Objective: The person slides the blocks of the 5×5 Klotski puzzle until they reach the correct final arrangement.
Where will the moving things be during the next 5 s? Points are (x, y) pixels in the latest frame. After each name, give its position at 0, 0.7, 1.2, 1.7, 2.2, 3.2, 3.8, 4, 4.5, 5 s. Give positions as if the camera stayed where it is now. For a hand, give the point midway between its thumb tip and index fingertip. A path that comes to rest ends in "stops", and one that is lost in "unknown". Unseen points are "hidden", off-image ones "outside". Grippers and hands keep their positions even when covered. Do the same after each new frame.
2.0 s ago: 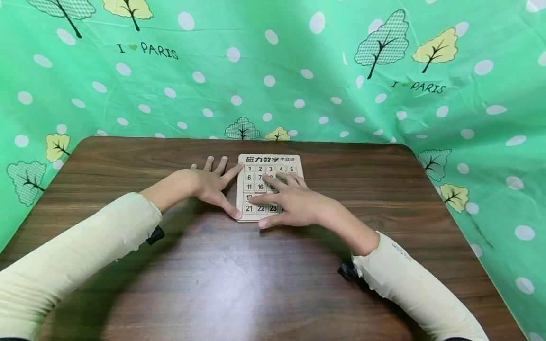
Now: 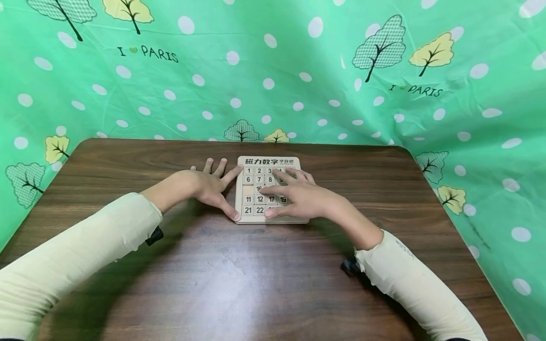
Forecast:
wooden number tile 12: (260, 199) (260, 199) (260, 196) (260, 189) (259, 189) (259, 189) (260, 188) (262, 188) (271, 189) hidden
wooden number tile 17: (271, 199) (271, 199) (271, 199) (271, 199) (267, 198) (260, 199) stops

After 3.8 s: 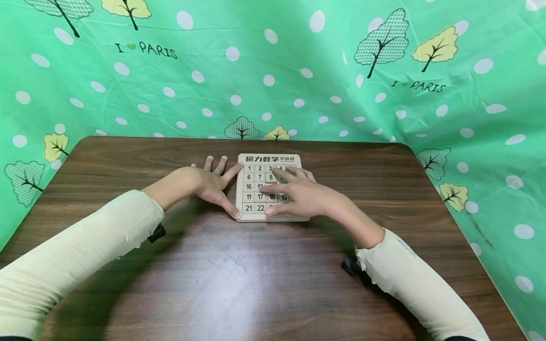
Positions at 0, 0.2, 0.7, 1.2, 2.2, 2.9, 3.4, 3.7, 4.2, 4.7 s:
wooden number tile 12: (260, 187) (262, 186) (272, 187) hidden hidden hidden (272, 187) stops
wooden number tile 16: (248, 187) (248, 187) (248, 187) (249, 186) (261, 187) (261, 187) (261, 187) (261, 187) (260, 187) (261, 197)
wooden number tile 17: (260, 197) (260, 197) (260, 197) (260, 197) (260, 197) (260, 197) (258, 197) (252, 198) stops
right hand: (272, 202) (274, 202) (283, 200) (263, 199) (267, 206) (265, 202) (273, 211) (266, 212) (272, 203) (274, 212)

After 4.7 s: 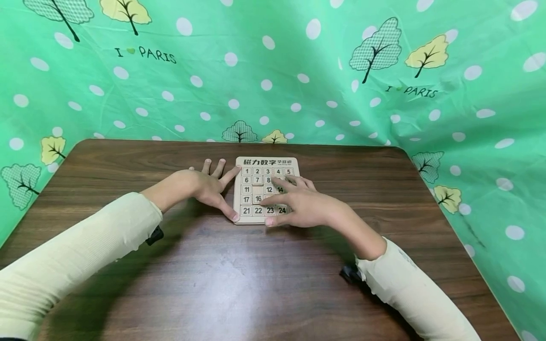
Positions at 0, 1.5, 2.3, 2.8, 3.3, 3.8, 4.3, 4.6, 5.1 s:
wooden number tile 12: (269, 189) (258, 189) stops
wooden number tile 14: (280, 189) hidden (280, 189) (268, 190) stops
wooden number tile 13: hidden hidden hidden hidden (290, 189) (279, 189) stops
right hand: (271, 214) (271, 204) (294, 203) (281, 204) (303, 202) (293, 203) (306, 211) (307, 211) (301, 206)

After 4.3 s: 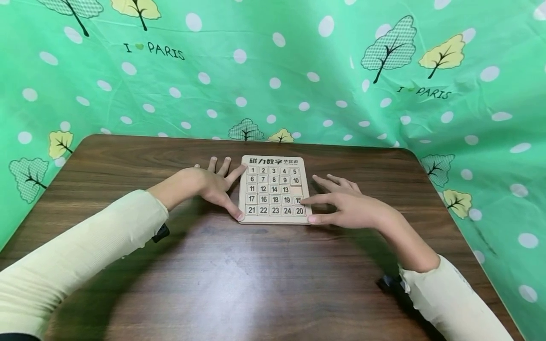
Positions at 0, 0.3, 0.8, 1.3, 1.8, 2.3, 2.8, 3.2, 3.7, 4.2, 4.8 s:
wooden number tile 18: (275, 199) (275, 199) (275, 199) (275, 199) (275, 199) (277, 200) (287, 200) stops
wooden number tile 19: (287, 200) (287, 200) (287, 200) (294, 200) (298, 200) hidden hidden hidden hidden (299, 200) (299, 200)
right hand: (313, 212) (314, 212) (308, 207) (308, 211) (306, 211) (293, 214) (304, 212) (289, 206) (290, 215) (302, 204) (290, 204)

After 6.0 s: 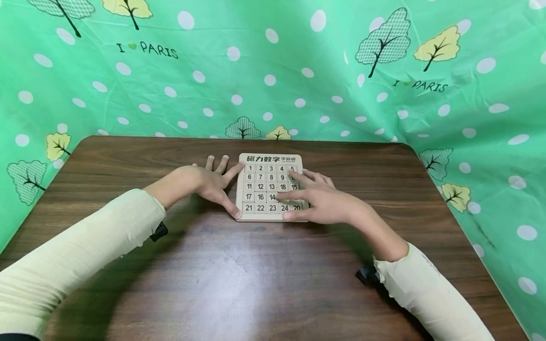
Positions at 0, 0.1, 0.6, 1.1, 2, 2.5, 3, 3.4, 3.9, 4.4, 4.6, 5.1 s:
wooden number tile 16: (260, 197) (260, 197) (260, 197) (260, 197) (261, 197) (271, 197) stops
wooden number tile 14: (272, 197) (272, 198) (284, 197) stops
wooden number tile 13: (272, 187) (272, 187) (272, 187) (272, 187) (272, 187) (272, 187) (272, 187) (272, 187) (269, 187) (266, 187) (264, 187) (260, 186)
right hand: (290, 208) (288, 209) (299, 207) (286, 202) (276, 210) (284, 209) (275, 201) (273, 207) unknown

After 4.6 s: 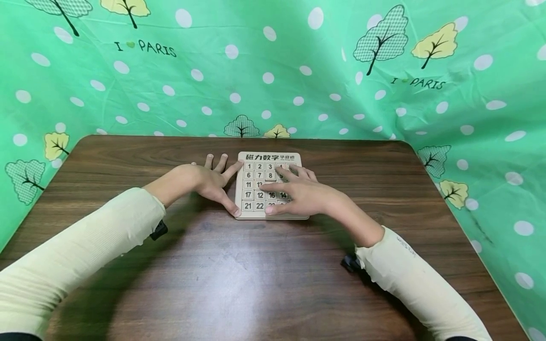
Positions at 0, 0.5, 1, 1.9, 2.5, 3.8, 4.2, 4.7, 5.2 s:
wooden number tile 18: hidden (281, 184) (271, 184) (271, 184) (271, 184) (272, 190) stops

